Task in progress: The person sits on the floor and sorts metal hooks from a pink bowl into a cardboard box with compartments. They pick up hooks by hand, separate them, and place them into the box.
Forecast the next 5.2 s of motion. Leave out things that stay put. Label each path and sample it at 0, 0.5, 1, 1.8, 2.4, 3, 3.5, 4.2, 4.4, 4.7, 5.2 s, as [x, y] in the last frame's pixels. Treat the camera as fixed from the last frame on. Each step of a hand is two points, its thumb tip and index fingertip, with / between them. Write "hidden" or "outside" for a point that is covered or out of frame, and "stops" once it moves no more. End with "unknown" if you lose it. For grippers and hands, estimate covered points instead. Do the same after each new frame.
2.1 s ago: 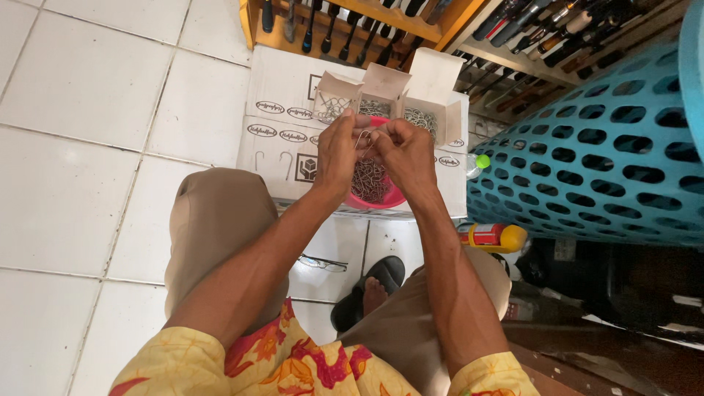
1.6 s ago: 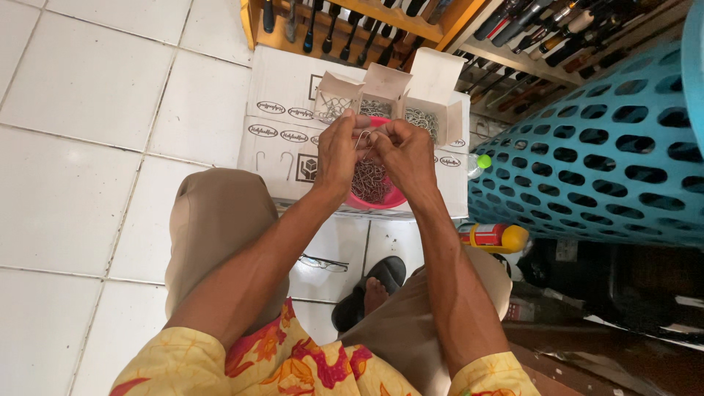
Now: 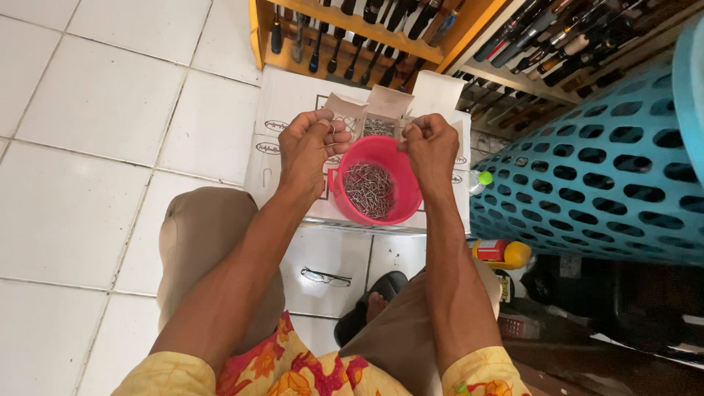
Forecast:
silver metal fishing hook: [331, 134] [333, 135] [340, 135] [359, 148] [357, 175] [371, 169] [370, 172] [381, 169] [374, 167] [368, 162] [364, 160]
silver metal fishing hook: hidden hidden hidden hidden [377, 168] [385, 170] [385, 169] [392, 166] [383, 167] [377, 164] [376, 153]
left hand: [325, 124]/[331, 115] [326, 125]/[335, 118] [336, 127]/[344, 121] [348, 137]/[362, 127] [350, 169]/[369, 160] [364, 164]/[375, 160] [370, 174]/[374, 168] [385, 162]/[390, 166] [381, 134]/[385, 157] [370, 120]/[381, 156] [370, 145]/[374, 154]
right hand: [409, 128]/[409, 127] [411, 124]/[409, 115] [369, 194]/[365, 175] [380, 186]/[385, 191] [393, 170]/[383, 174] [396, 174]/[387, 165] [398, 175]/[386, 168] [397, 167]/[389, 165] [392, 166]/[385, 163] [388, 163]/[381, 161] [389, 153]/[383, 152]

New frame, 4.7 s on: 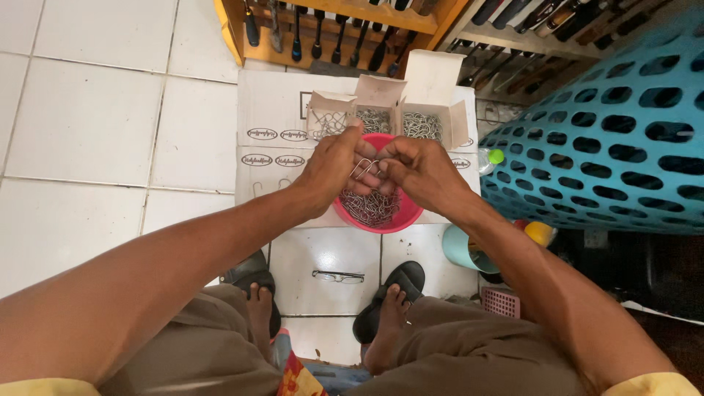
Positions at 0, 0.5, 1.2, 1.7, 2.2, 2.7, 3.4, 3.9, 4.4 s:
silver metal fishing hook: [361, 167] [356, 162] [337, 146] [344, 141] [352, 145] [362, 153] [360, 153] [359, 148] [366, 161]
left hand: [356, 122]/[374, 156] [361, 147]/[367, 154] [334, 144]/[346, 140] [340, 141]/[354, 140] [349, 146]/[363, 144] [362, 153]/[373, 151] [357, 154]/[367, 153] [358, 149]/[368, 148] [363, 167]/[375, 159]
right hand: [382, 165]/[375, 162] [382, 155]/[376, 153] [409, 113]/[403, 104] [375, 193]/[370, 184] [375, 185]/[376, 185] [361, 191]/[372, 190] [379, 179]/[375, 173] [398, 162]/[385, 165] [399, 156]/[387, 157]

